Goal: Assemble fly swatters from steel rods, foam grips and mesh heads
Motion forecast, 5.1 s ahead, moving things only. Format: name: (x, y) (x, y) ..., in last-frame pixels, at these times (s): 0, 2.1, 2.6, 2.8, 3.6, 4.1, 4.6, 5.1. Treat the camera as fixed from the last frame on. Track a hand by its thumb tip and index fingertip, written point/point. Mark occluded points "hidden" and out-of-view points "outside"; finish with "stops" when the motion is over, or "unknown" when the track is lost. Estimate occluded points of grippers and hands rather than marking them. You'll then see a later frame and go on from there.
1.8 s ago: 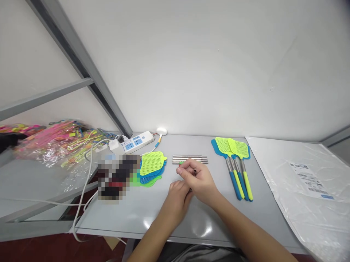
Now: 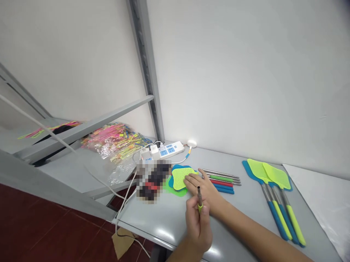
yellow mesh swatter head: (182, 178) (310, 233) (317, 246) (328, 253) outside outside outside outside
yellow foam grip: (200, 208) hidden hidden hidden hidden (243, 217) (222, 235) (192, 237)
telescopic steel rod: (200, 196) (256, 230) (258, 239) (265, 247) outside (290, 244) (260, 248) (265, 254)
left hand: (201, 207)/(202, 199) (240, 235)/(242, 227) (242, 244)/(243, 233) (251, 253)/(249, 240) outside (263, 248)/(260, 214) (272, 252)/(269, 250) (232, 242)/(235, 240)
right hand: (189, 190)/(181, 184) (297, 237)/(291, 240) (292, 250)/outside (296, 253)/outside outside outside (288, 257)/outside outside

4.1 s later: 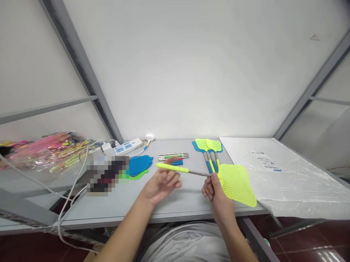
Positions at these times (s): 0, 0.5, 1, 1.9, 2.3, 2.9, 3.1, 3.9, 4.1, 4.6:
yellow mesh swatter head: (237, 184) (222, 183) (239, 176) (264, 180) (276, 171) (283, 166) hidden hidden hidden (299, 163)
yellow foam grip: (173, 168) (160, 187) (127, 189) (143, 180) (127, 176) (130, 181) (141, 183) (130, 183) (141, 188) (152, 191)
telescopic steel rod: (199, 173) (186, 185) (184, 184) (203, 183) (204, 179) (220, 176) (233, 178) (225, 180) (230, 177) (236, 179)
left hand: (169, 171)/(180, 161) (190, 182)/(193, 185) (159, 182)/(165, 183) (171, 180)/(175, 181) (154, 177)/(159, 177) (157, 177)/(162, 178) (167, 179)/(173, 180) (150, 178)/(157, 179) (160, 181)/(165, 185) (171, 183)/(184, 184)
right hand: (214, 172)/(208, 181) (198, 181)/(198, 196) (220, 174)/(219, 186) (207, 179)/(207, 193) (223, 176)/(226, 189) (246, 169)/(247, 182) (220, 175)/(218, 191) (231, 174)/(240, 192) (235, 170)/(239, 186) (217, 174)/(219, 190)

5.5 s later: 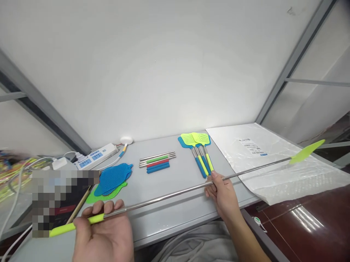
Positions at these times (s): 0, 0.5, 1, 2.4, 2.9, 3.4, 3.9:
yellow mesh swatter head: (307, 151) (296, 150) (299, 152) (285, 157) (282, 155) (281, 162) (271, 162)
yellow foam grip: (77, 226) (95, 228) (100, 233) (84, 235) (82, 238) (109, 230) (94, 228)
telescopic steel rod: (198, 187) (206, 184) (218, 185) (198, 190) (196, 191) (202, 193) (190, 193)
left hand: (81, 218)/(88, 216) (50, 232)/(58, 243) (69, 234)/(81, 247) (46, 242)/(47, 254) (43, 245)/(48, 257) (79, 233)/(82, 248) (65, 233)/(63, 246)
right hand: (211, 171)/(217, 190) (219, 167)/(224, 184) (222, 170)/(227, 189) (220, 171)/(226, 189) (221, 171)/(224, 189) (206, 183)/(209, 199) (223, 171)/(225, 192)

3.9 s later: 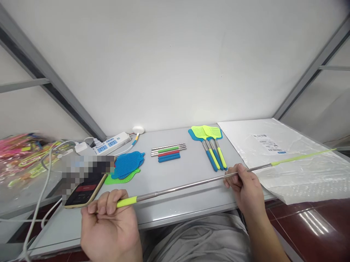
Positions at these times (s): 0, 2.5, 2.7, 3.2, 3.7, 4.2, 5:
yellow mesh swatter head: (302, 157) (228, 175) (232, 179) (246, 131) (211, 123) (209, 131) (209, 131)
yellow foam grip: (116, 205) (147, 197) (157, 194) (221, 187) hidden hidden (218, 162)
telescopic steel rod: (203, 182) (179, 187) (184, 187) (233, 161) (217, 136) (212, 142) (212, 143)
left hand: (90, 206)/(90, 216) (121, 196)/(125, 209) (136, 192)/(146, 200) (206, 193)/(212, 188) (168, 184)/(168, 176) stops

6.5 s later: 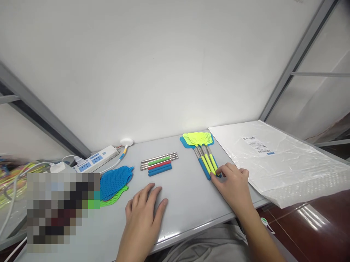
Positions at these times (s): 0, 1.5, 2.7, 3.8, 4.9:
telescopic steel rod: hidden (154, 168) (160, 173) (162, 181) (181, 181)
blue foam grip: (160, 171) (160, 171) (160, 171) (160, 171) (157, 195)
left hand: (162, 200)/(162, 189) (163, 198)/(161, 186) (163, 197)/(163, 187) (163, 198)/(161, 181) (162, 194)/(162, 197)
right hand: (214, 173)/(217, 176) (167, 159)/(169, 163) (166, 166)/(164, 166) (165, 181)/(167, 181) (184, 181)/(196, 183)

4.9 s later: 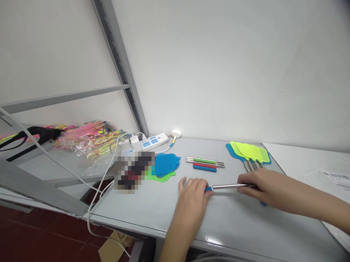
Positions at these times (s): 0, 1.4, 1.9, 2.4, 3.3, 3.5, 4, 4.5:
telescopic steel rod: (232, 186) (283, 201) (327, 206) (329, 214) (291, 196) (279, 193) (228, 187) (176, 172)
blue foam grip: (201, 188) (218, 217) (243, 208) (261, 221) (250, 215) (245, 219) (209, 209) (171, 198)
left hand: (209, 191)/(209, 193) (181, 185)/(211, 189) (218, 203)/(219, 225) (241, 219)/(237, 242) (235, 229)/(230, 239) (233, 232)/(220, 245) (213, 211)/(215, 212) (168, 191)/(179, 206)
right hand: (238, 188)/(251, 197) (272, 166)/(276, 198) (326, 177)/(326, 200) (322, 183)/(328, 210) (285, 170)/(293, 186) (272, 168)/(278, 183) (225, 162)/(219, 179) (164, 178)/(163, 161)

